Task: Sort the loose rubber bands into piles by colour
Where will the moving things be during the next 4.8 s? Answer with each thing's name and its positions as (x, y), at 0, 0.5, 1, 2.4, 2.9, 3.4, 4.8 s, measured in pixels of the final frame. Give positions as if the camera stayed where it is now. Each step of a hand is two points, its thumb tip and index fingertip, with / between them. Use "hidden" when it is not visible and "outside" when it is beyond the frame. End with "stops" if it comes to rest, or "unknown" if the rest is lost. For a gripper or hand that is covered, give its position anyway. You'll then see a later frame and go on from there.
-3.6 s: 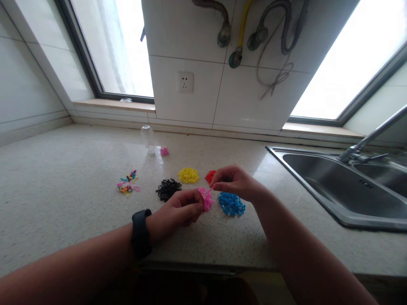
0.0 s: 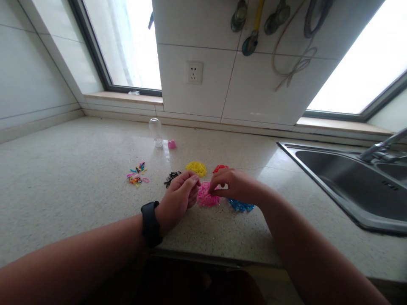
blue rubber band: hidden hidden hidden (142, 163) (166, 162) (213, 184) (206, 189)
left hand: (201, 177)/(197, 185) (205, 185)/(201, 194) (201, 212)/(196, 219) (141, 160)/(140, 162) (163, 160)/(161, 163) (207, 178)/(203, 187) (203, 181)/(202, 191)
right hand: (211, 194)/(210, 196) (222, 168)/(220, 170) (235, 154)/(232, 164) (232, 157)/(230, 166) (232, 157)/(229, 166) (228, 160)/(224, 168) (210, 195)/(210, 191)

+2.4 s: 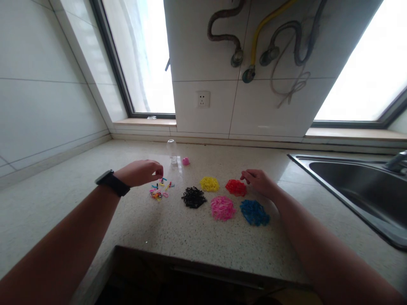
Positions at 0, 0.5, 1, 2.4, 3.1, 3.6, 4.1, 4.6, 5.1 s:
blue rubber band: (162, 180) (184, 179) (226, 198) (220, 203) (226, 193) (236, 185) (242, 195) hidden hidden
left hand: (161, 177)/(161, 179) (181, 177)/(179, 179) (221, 193)/(217, 201) (217, 196)/(216, 205) (215, 196)/(214, 209) (219, 204)/(219, 220) (222, 209)/(221, 223) (223, 212)/(223, 226) (222, 215)/(224, 227)
right hand: (242, 172)/(241, 180) (242, 172)/(240, 180) (238, 176)/(236, 183) (224, 208)/(224, 205) (228, 198)/(229, 198) (239, 188)/(235, 191) (245, 199)/(245, 198) (253, 210)/(252, 209) (251, 210)/(250, 210)

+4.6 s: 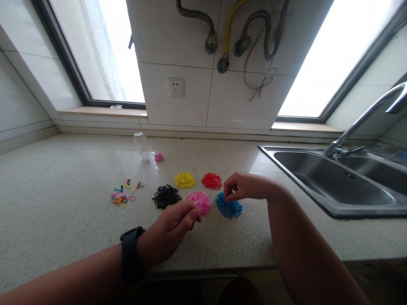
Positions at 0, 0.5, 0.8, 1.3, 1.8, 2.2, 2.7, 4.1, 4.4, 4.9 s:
left hand: (196, 210)/(197, 224) (195, 213)/(198, 226) (196, 216)/(198, 229) (197, 217)/(199, 230) (198, 222)/(200, 233) (203, 256)/(197, 256) (207, 281)/(193, 271) (112, 190)/(116, 187) (113, 187)/(114, 188) (143, 181)/(143, 181)
right hand: (227, 202)/(227, 201) (225, 202)/(225, 202) (220, 188)/(223, 191) (231, 214)/(219, 219) (228, 182)/(223, 187) (228, 172)/(226, 175) stops

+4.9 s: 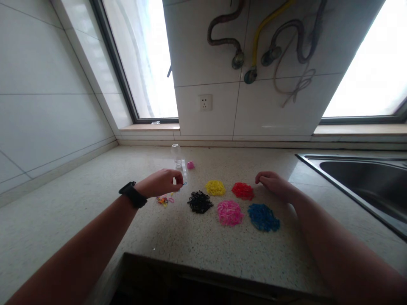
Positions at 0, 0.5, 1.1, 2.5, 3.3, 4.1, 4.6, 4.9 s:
blue rubber band: hidden (216, 192) (240, 179) (239, 185) stops
left hand: (181, 187)/(181, 186) (217, 194)/(214, 195) (240, 180)/(236, 182) (238, 183)/(236, 187) (243, 187)/(239, 180) (238, 182)/(235, 180) stops
right hand: (259, 181)/(256, 184) (259, 177)/(254, 180) (243, 178)/(241, 178) (240, 184)/(242, 186) (239, 183)/(241, 187) (240, 186)/(241, 188) (238, 187)/(238, 185) (241, 185)/(242, 186)

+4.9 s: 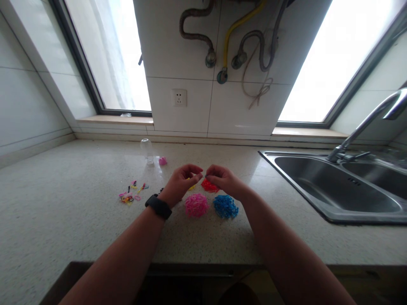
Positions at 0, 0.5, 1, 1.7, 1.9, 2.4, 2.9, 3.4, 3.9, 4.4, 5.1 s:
blue rubber band: (205, 176) (210, 168) (228, 194) hidden hidden hidden hidden hidden hidden hidden hidden
pink rubber band: (199, 176) (195, 175) (195, 175) (199, 179) (198, 179) (208, 185) hidden hidden hidden hidden hidden
left hand: (203, 176)/(202, 173) (200, 173)/(201, 170) (200, 172)/(200, 172) (202, 177)/(203, 176) (202, 177)/(203, 176) (207, 194)/(210, 192) (205, 218)/(208, 216) (193, 249)/(192, 246) (198, 267)/(195, 254) (198, 272)/(197, 255) (201, 267)/(208, 249)
right hand: (206, 178)/(208, 178) (213, 170)/(215, 174) (231, 195)/(231, 196) (235, 198)/(233, 198) (231, 191)/(233, 194) (222, 168)/(225, 176) (222, 168)/(224, 175) (220, 171)/(222, 171) (177, 172)/(178, 172) (137, 187)/(137, 188) (132, 192)/(135, 192)

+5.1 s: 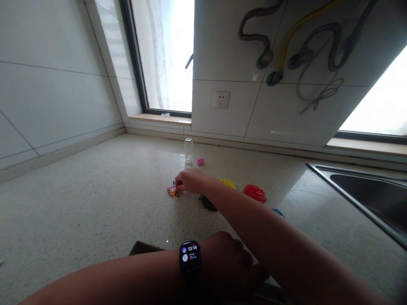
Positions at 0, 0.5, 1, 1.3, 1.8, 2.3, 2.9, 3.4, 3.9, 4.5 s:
pink rubber band: hidden (179, 188) (182, 183) (205, 177) (265, 181) (267, 182) (253, 197) (251, 205) hidden hidden
left hand: (261, 288)/(265, 269) (260, 286)/(264, 268) (257, 286)/(257, 271) (257, 287)/(253, 272) (254, 289)/(252, 274) (250, 288)/(252, 276) (249, 285)/(252, 275) (249, 285)/(253, 275) (250, 286)/(252, 275) (249, 276)/(249, 271)
right hand: (178, 189)/(179, 189) (180, 188)/(180, 188) (184, 181)/(185, 183) (207, 176)/(207, 176) (265, 183)/(265, 184) (271, 184)/(266, 189) (256, 197)/(256, 199) (255, 205)/(255, 206) (254, 200)/(256, 206) (264, 182)/(261, 187)

